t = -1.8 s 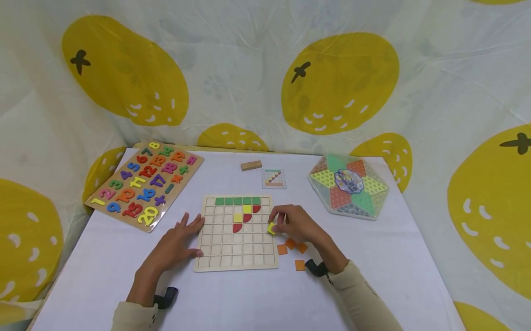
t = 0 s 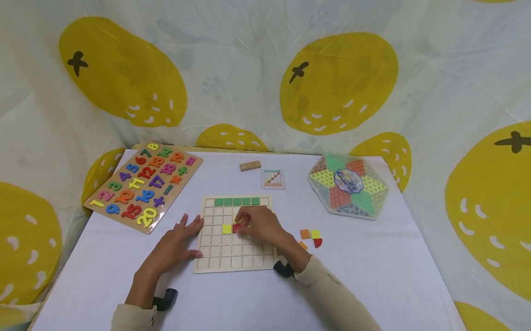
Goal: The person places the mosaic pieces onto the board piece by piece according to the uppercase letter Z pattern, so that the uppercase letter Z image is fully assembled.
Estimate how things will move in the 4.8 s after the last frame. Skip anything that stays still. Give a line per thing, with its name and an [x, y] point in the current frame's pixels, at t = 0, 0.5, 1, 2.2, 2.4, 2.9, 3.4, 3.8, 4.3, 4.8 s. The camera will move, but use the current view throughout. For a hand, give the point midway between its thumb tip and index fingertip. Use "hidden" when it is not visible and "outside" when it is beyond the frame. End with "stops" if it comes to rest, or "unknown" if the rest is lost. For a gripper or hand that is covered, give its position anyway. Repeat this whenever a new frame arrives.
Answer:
red quarter-circle mosaic tile: [318, 243] [318, 243] [318, 243] [301, 240] [284, 236] [249, 236] [226, 238] stops
right hand: [242, 229] [283, 227] [317, 235] [306, 242] [290, 237] [251, 236] [229, 238] [228, 239] [232, 238] [264, 229]

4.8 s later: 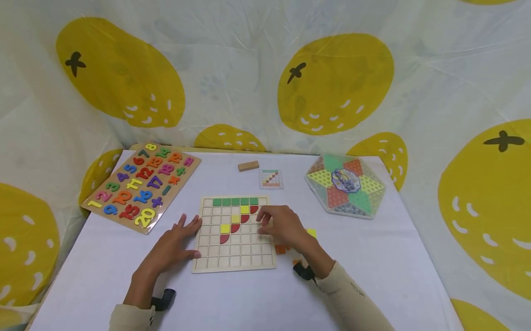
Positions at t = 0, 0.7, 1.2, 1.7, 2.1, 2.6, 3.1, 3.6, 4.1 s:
yellow mosaic tile: [311, 234] [311, 233] [310, 235] [282, 235] [250, 234] [220, 238] [214, 240] stops
right hand: [263, 229] [317, 236] [315, 237] [287, 234] [256, 234] [227, 238] [220, 241] [232, 239] [271, 233]

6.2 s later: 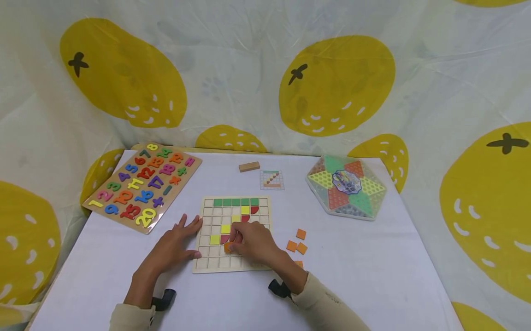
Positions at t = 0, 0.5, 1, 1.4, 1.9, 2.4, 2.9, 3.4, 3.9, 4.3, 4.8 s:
orange square mosaic tile: [228, 247] [214, 250] stops
orange square mosaic tile: [291, 246] [291, 246] [291, 246] [291, 245] [290, 245] [283, 243] [250, 246] [227, 249] stops
right hand: [235, 248] [220, 251] [232, 249] [270, 240] [295, 247] [286, 244] [256, 247] [233, 248] [234, 249] [273, 237] [308, 236]

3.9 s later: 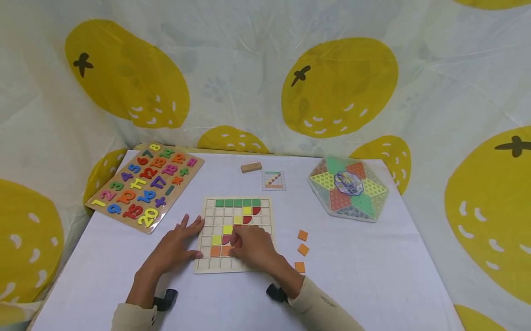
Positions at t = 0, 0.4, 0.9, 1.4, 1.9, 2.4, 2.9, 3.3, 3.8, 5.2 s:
orange square mosaic tile: [303, 235] [303, 235] [303, 235] [291, 234] [258, 240] [239, 249] stops
orange square mosaic tile: [304, 249] [304, 249] [304, 249] [304, 249] [304, 249] [304, 249] [304, 249] [303, 249] [303, 249] [247, 249]
right hand: [236, 250] [274, 238] [310, 237] [296, 233] [262, 241] [244, 248] [244, 249] [277, 243] [307, 249] [253, 249]

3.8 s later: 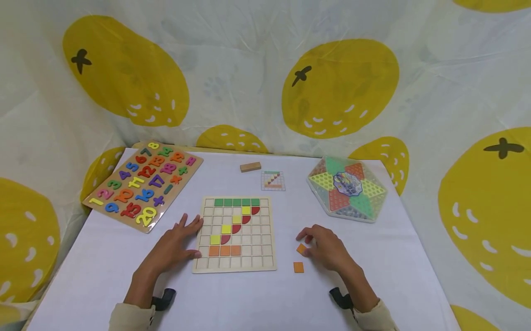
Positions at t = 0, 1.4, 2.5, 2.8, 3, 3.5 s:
orange square mosaic tile: [302, 249] [246, 249] stops
orange square mosaic tile: [298, 268] [298, 268] [298, 268] [299, 267] [295, 266] [271, 252]
right hand: [307, 250] [252, 249] [300, 263] [303, 270] [301, 269] [276, 252]

